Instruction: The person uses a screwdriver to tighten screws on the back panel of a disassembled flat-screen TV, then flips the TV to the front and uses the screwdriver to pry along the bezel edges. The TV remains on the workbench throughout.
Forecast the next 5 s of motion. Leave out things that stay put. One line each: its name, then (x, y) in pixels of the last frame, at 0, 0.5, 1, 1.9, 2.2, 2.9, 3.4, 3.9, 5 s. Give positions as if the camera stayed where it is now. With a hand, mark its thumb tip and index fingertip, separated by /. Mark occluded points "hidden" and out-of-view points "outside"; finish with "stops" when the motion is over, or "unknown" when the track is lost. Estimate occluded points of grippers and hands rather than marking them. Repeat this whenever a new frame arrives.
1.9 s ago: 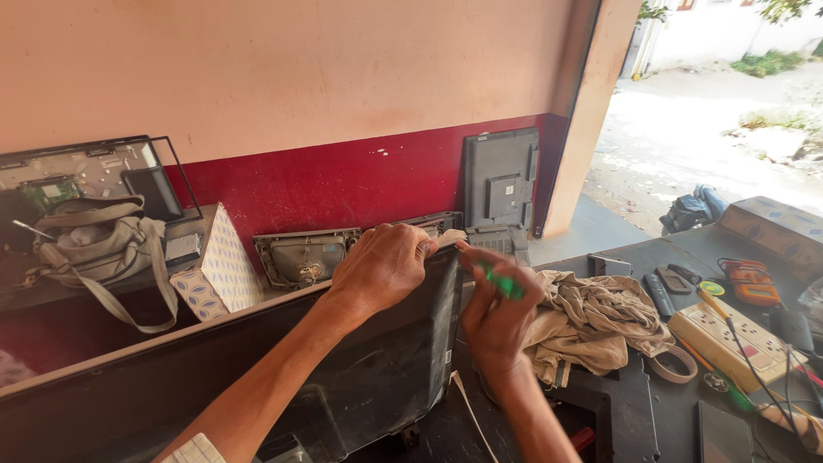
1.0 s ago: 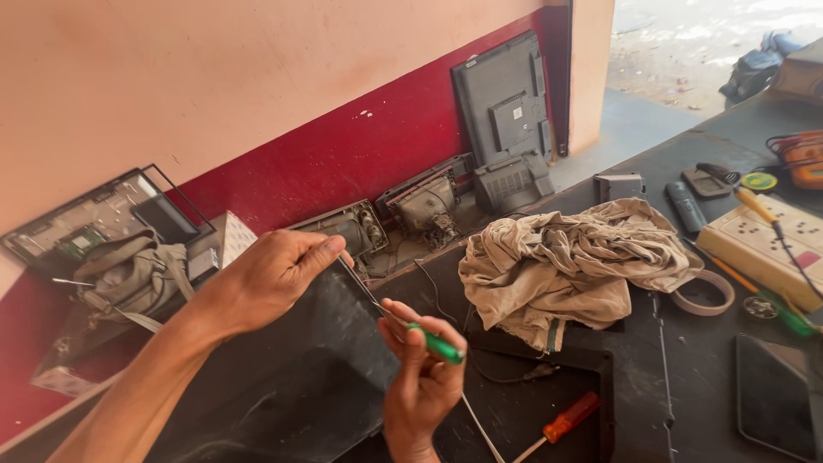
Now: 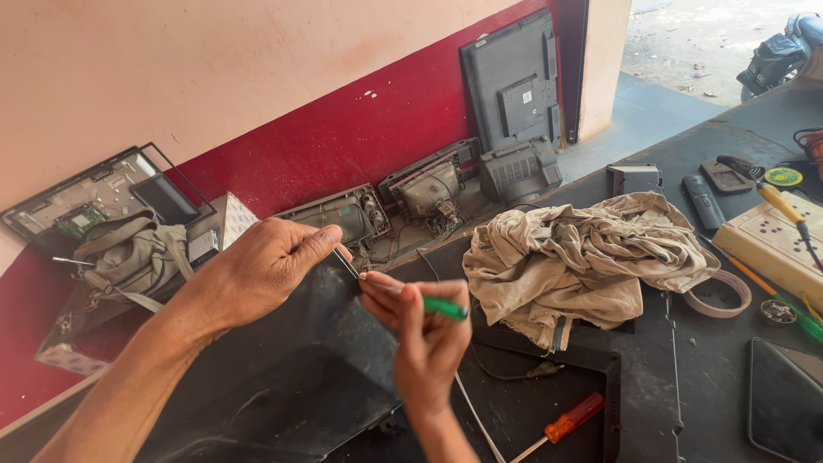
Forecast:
black flat-screen TV panel: (251, 390) (256, 381) (253, 387) (244, 381) (237, 384) (236, 386) (229, 382) (220, 385) (191, 381)
green-handled screwdriver: (422, 301) (422, 290) (384, 339) (429, 334) (417, 344) (435, 284) (451, 338) (442, 326) (448, 350)
left hand: (337, 229)/(291, 269) (336, 224)/(331, 260) (335, 223)/(301, 266) (323, 215)/(313, 264) (324, 213)/(272, 263) (320, 203)/(307, 248) (318, 190)/(315, 241) (312, 182)/(257, 247) (301, 162)/(278, 223)
right hand: (407, 290)/(411, 289) (412, 281)/(416, 279) (367, 317)/(377, 314) (416, 320)/(420, 317) (405, 328)/(413, 325) (432, 282)/(431, 282) (444, 332)/(442, 331) (429, 318)/(430, 318) (436, 343)/(436, 343)

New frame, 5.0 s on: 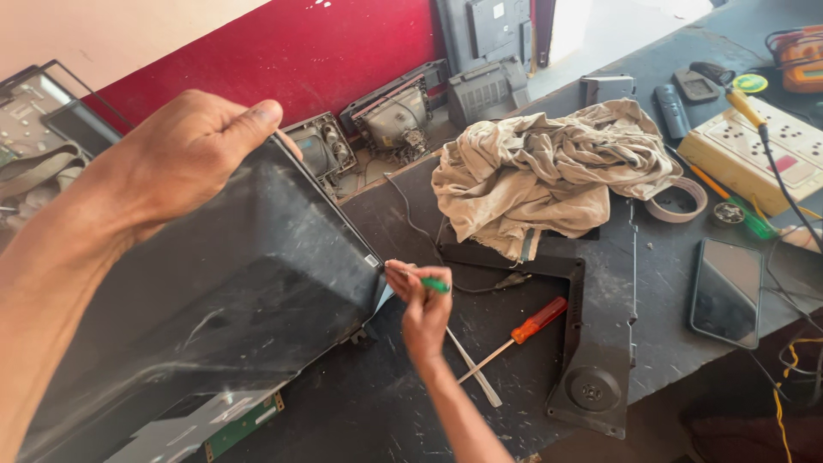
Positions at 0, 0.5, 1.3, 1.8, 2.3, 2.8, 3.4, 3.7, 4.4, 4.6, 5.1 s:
black flat-screen TV panel: (199, 315) (172, 326) (58, 433) outside outside outside outside outside outside outside outside
green-handled screwdriver: (423, 280) (412, 219) (114, 238) outside outside outside outside outside outside outside outside
left hand: (278, 107)/(260, 168) (283, 108)/(236, 171) outside outside outside outside outside outside outside outside outside
right hand: (412, 274)/(413, 274) (400, 220)/(401, 214) (92, 233)/(79, 228) outside outside outside outside outside outside outside outside

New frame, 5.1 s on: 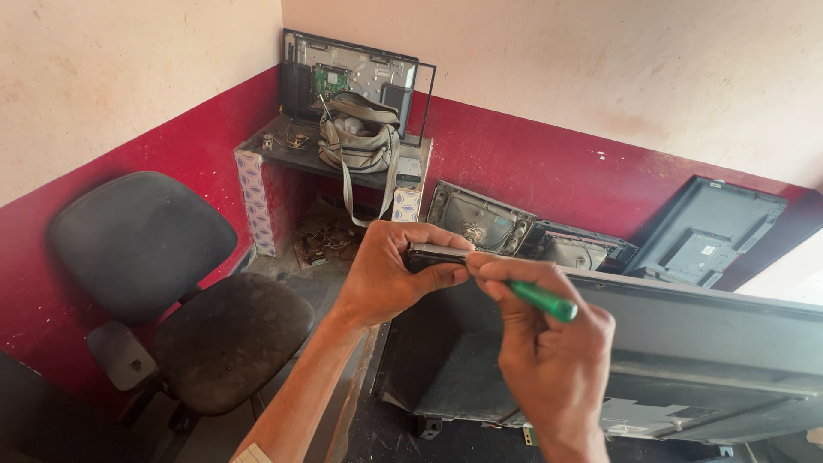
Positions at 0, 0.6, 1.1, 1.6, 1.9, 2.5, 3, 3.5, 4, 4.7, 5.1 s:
black flat-screen TV panel: (604, 358) (593, 349) (593, 341) (648, 332) (649, 333) (654, 326) (662, 323) (671, 318) (678, 325) (740, 325) (778, 322)
green-handled screwdriver: (514, 287) (543, 256) (566, 316) (608, 325) (613, 317) (816, 321) (798, 330) (790, 251) outside outside outside
left hand: (465, 275)/(465, 249) (407, 235)/(397, 272) (398, 232)/(399, 267) (485, 224)/(477, 203) (561, 233)/(555, 239) (644, 241)/(633, 255) (669, 235)/(663, 247) (683, 231)/(667, 242) (802, 255)/(771, 271) outside/(783, 259) outside/(784, 256)
right hand: (494, 276)/(488, 267) (517, 243)/(506, 239) (550, 290)/(560, 281) (596, 289)/(594, 283) (607, 277)/(606, 262) (785, 291)/(782, 283) (767, 294)/(768, 292) (763, 252)/(758, 240) outside outside outside

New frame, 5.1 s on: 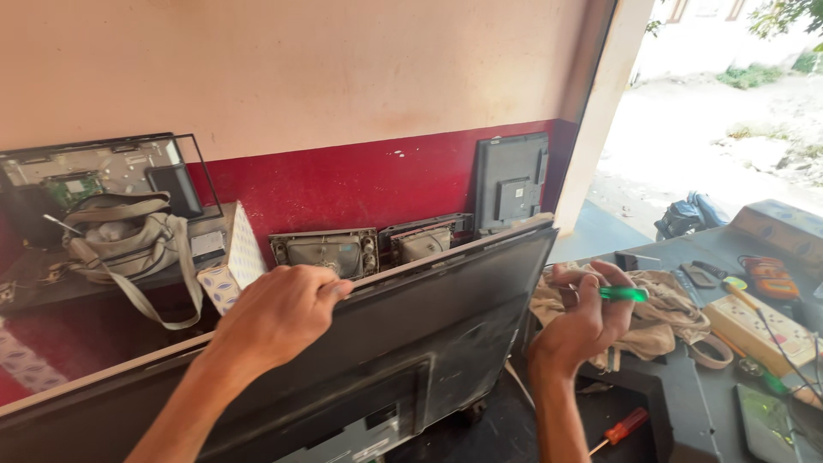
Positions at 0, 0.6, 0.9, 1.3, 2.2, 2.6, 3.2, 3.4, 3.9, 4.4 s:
black flat-screen TV panel: (321, 379) (342, 369) (340, 382) (337, 380) (411, 190) (292, 195) (74, 223) outside outside outside
green-handled screwdriver: (604, 292) (553, 285) (552, 287) (551, 288) outside outside outside outside hidden hidden
left hand: (343, 284)/(329, 305) (377, 293)/(333, 297) (386, 291)/(327, 319) (399, 290)/(324, 310) (141, 154)/(123, 246) outside outside outside outside outside
right hand: (588, 276)/(592, 259) (548, 279)/(537, 302) (548, 284)/(540, 307) (544, 281)/(536, 303) outside outside outside outside unknown

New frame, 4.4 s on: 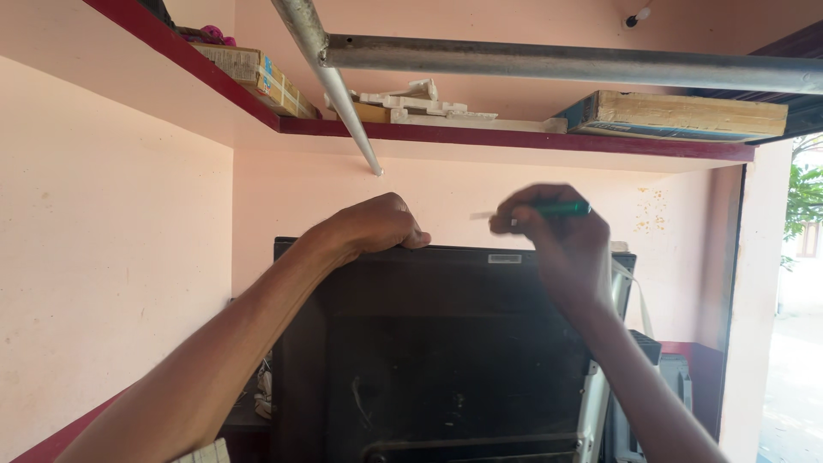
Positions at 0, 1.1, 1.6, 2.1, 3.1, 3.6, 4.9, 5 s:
black flat-screen TV panel: (437, 392) (424, 402) (416, 404) (404, 397) (412, 411) (411, 409) (433, 419) (428, 415)
green-handled screwdriver: (540, 210) (499, 193) (640, 219) (721, 204) (636, 224) (631, 226) (699, 243) (671, 273)
long beige strip of tape: (640, 298) (640, 298) (640, 298) (653, 340) hidden hidden hidden hidden
left hand: (424, 240)/(396, 248) (451, 240)/(417, 258) (443, 242)/(433, 251) (440, 244)/(427, 247) (441, 248)/(428, 251) (441, 251)/(430, 254) (490, 254)/(455, 264) (492, 253)/(452, 267)
right hand: (524, 209)/(519, 200) (480, 208)/(488, 209) (598, 228)/(607, 216) (695, 204)/(728, 200) (581, 248)/(595, 253) (576, 254)/(585, 255) (678, 251)/(663, 230) (636, 266)/(622, 256)

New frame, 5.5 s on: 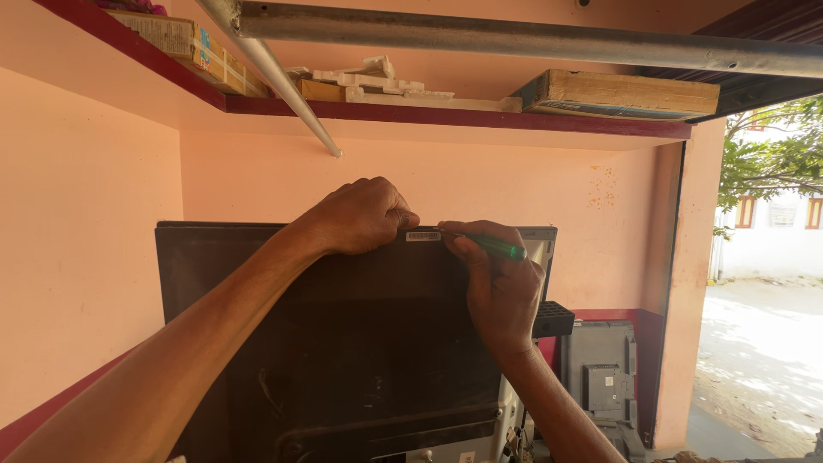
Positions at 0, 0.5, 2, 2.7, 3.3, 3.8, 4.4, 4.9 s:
black flat-screen TV panel: (354, 379) (355, 385) (363, 385) (351, 381) (346, 382) (339, 383) (324, 387) (326, 380)
green-handled screwdriver: (480, 240) (473, 192) (470, 195) (504, 198) (492, 183) (545, 201) (525, 199) (515, 182)
left hand: (414, 220)/(394, 240) (414, 219)/(387, 238) (429, 219)/(410, 235) (431, 227)/(406, 238) (440, 227)/(411, 239) (433, 229)/(410, 241) (461, 231)/(458, 239) (462, 230)/(440, 248)
right hand: (466, 234)/(464, 226) (455, 205)/(459, 203) (446, 194)/(450, 191) (483, 207)/(483, 204) (467, 193)/(473, 195) (518, 203)/(516, 203) (502, 213)/(505, 210) (496, 193)/(499, 198)

